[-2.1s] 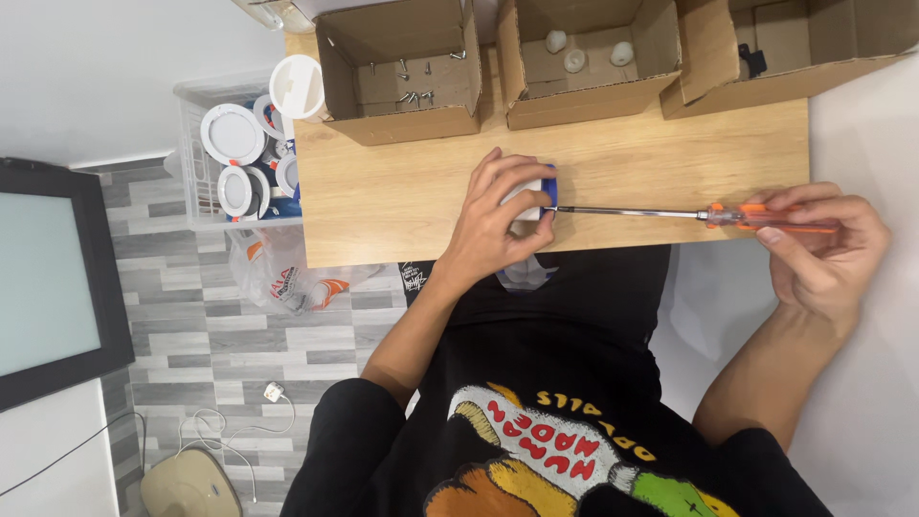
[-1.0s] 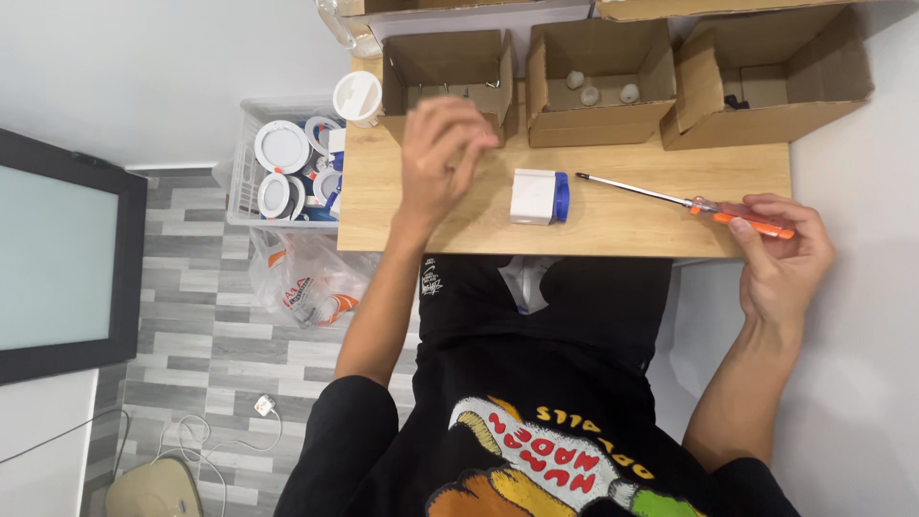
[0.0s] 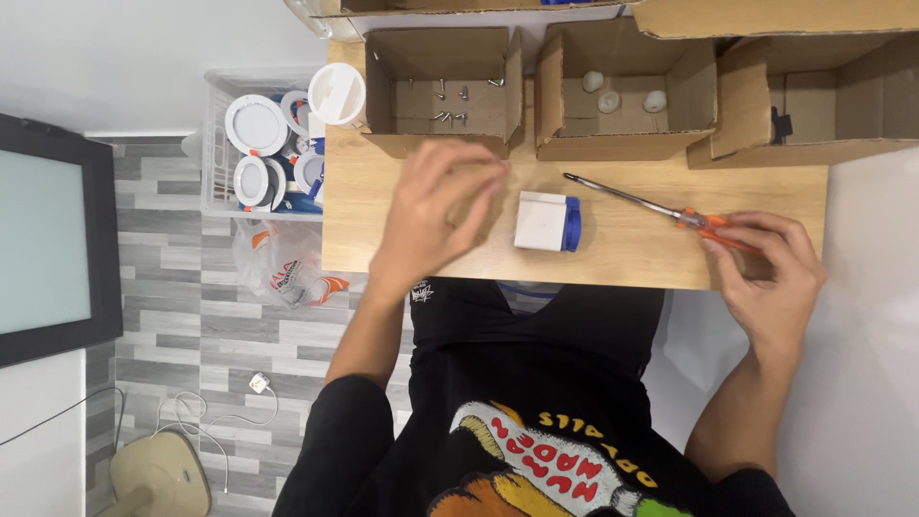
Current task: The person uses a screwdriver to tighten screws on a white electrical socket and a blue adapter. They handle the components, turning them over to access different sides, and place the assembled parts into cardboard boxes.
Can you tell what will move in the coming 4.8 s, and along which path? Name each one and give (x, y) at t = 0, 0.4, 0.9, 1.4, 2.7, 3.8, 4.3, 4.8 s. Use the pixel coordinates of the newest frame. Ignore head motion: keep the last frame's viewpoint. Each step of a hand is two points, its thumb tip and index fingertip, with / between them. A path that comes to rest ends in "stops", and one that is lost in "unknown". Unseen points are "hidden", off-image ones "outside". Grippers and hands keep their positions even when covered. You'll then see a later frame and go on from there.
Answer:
white socket housing: (540, 221) (551, 222) (555, 216) (544, 215) (483, 191) stops
blue socket with flip lid: (572, 224) (574, 223) (576, 217) (574, 218) (589, 221) (599, 234) (591, 230) (591, 237)
black rubber gasket: hidden hidden hidden hidden (579, 226) (588, 240) (616, 203) (789, 94)
left hand: (495, 186)/(504, 169) (560, 215)/(572, 187) (552, 203)/(576, 186) (534, 196)/(558, 185) (576, 208)/(586, 198) (594, 216)/(603, 213) (606, 202)/(613, 197) (771, 131)/(771, 119)
right hand: (710, 233)/(720, 229) (572, 263)/(585, 189) (563, 254)/(575, 190) (563, 255)/(577, 191) (577, 258)/(607, 187) (580, 267)/(613, 197) (576, 261)/(613, 197) (579, 255)/(610, 211)

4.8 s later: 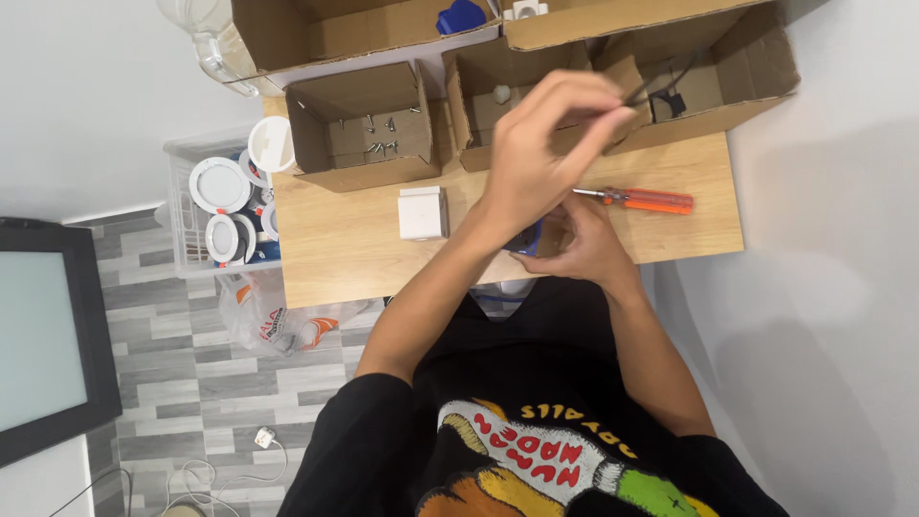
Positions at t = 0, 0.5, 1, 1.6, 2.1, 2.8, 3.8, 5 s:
orange-handled screwdriver: (596, 194) (596, 194) (596, 194) (591, 209) (587, 265) (550, 283) stops
blue socket with flip lid: (527, 237) (527, 226) (516, 215) (498, 221) (495, 211) (495, 221) stops
black rubber gasket: (661, 82) (688, 100) stops
left hand: (619, 119)/(616, 109) (554, 204)/(547, 175) (531, 237)/(509, 184) (506, 246)/(493, 196) (469, 215)/(484, 170) (471, 202)/(499, 196) (479, 202)/(504, 202) (477, 203)/(502, 205)
right hand: (516, 256)/(534, 211) (513, 264)/(539, 198) (530, 235)/(549, 193) (598, 219)/(592, 207) (594, 305)/(590, 257) (568, 314)/(553, 278) (568, 319)/(551, 282) (559, 311)/(546, 281)

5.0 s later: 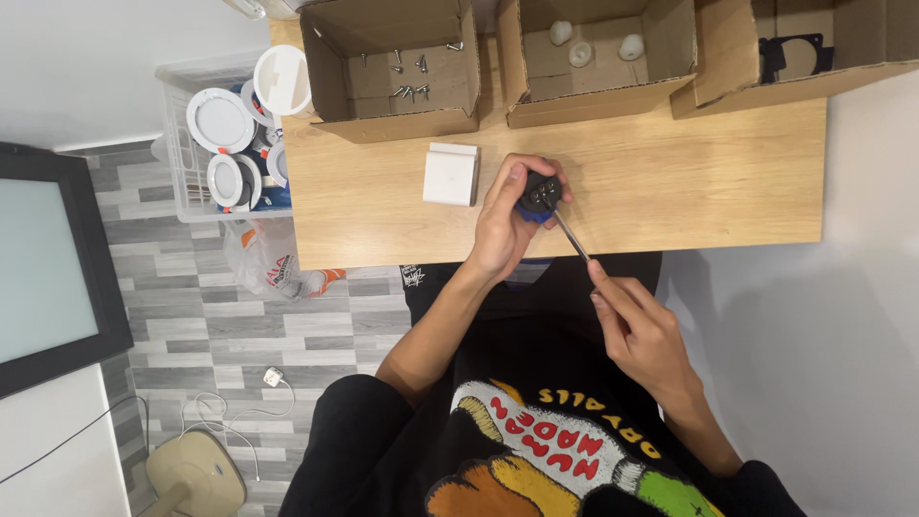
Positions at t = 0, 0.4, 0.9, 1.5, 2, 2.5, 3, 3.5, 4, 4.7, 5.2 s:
orange-handled screwdriver: (592, 266) (585, 272) (584, 276) (585, 271) (596, 265) (592, 272) (572, 273) (572, 276) (649, 228) (612, 178) (607, 178)
left hand: (519, 170)/(549, 174) (518, 168)/(547, 174) (514, 171)/(545, 177) (512, 168)/(543, 172) (516, 169)/(547, 170) (519, 170)/(552, 172) (512, 166)/(544, 174) (510, 167)/(540, 172) (533, 182)/(540, 161) (541, 210)/(536, 154) (525, 172)/(559, 139)
right hand: (598, 297)/(588, 264) (600, 304)/(586, 267) (604, 308)/(584, 271) (604, 307)/(589, 268) (604, 296)/(591, 265) (601, 302)/(586, 268) (586, 306)/(573, 269) (590, 313)/(578, 273) (646, 251)/(654, 220) (619, 196)/(616, 182) (610, 188)/(608, 181)

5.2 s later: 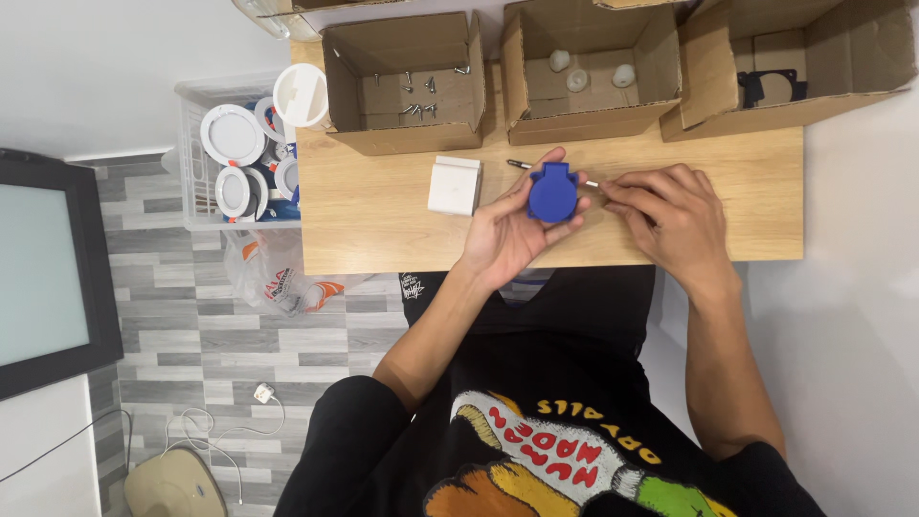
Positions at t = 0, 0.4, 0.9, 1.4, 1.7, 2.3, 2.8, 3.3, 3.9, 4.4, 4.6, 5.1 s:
left hand: (529, 181)/(562, 151) (531, 179)/(564, 153) (530, 181)/(562, 154) (529, 181)/(563, 157) (533, 186)/(563, 164) (532, 186)/(563, 166) (532, 186)/(563, 164) (532, 185)/(563, 163) (533, 183)/(567, 157) (528, 181)/(560, 154) (527, 181)/(560, 153) (540, 200)/(559, 162)
right hand: (609, 198)/(607, 192) (600, 201)/(601, 176) (551, 221)/(550, 170) (558, 198)/(560, 169) (574, 164)/(574, 165) (578, 157)/(576, 165) (576, 158)/(574, 164) (575, 160)/(572, 161) (571, 172)/(570, 165) (553, 218)/(557, 182) (553, 224)/(558, 186) (555, 226)/(558, 178)

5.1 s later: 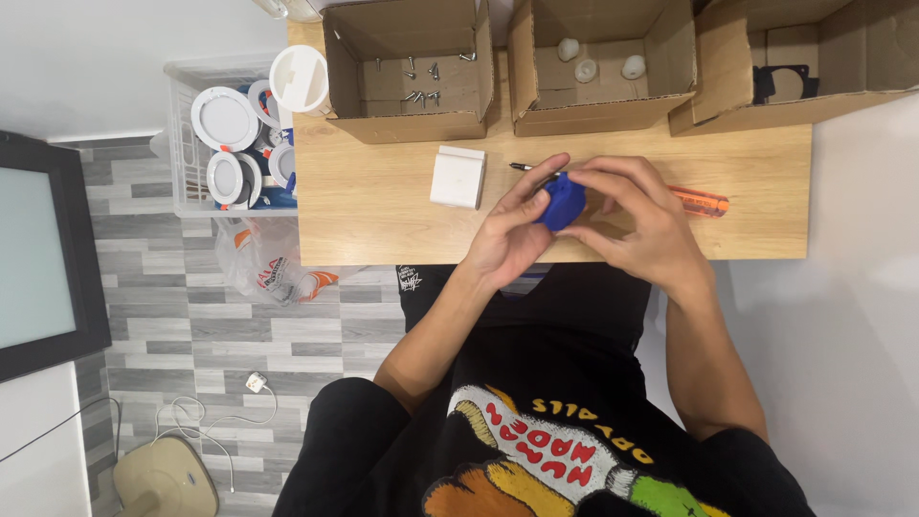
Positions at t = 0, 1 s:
left hand: (545, 195)/(565, 156) (573, 249)/(571, 196)
right hand: (562, 223)/(567, 174) (589, 229)/(601, 172)

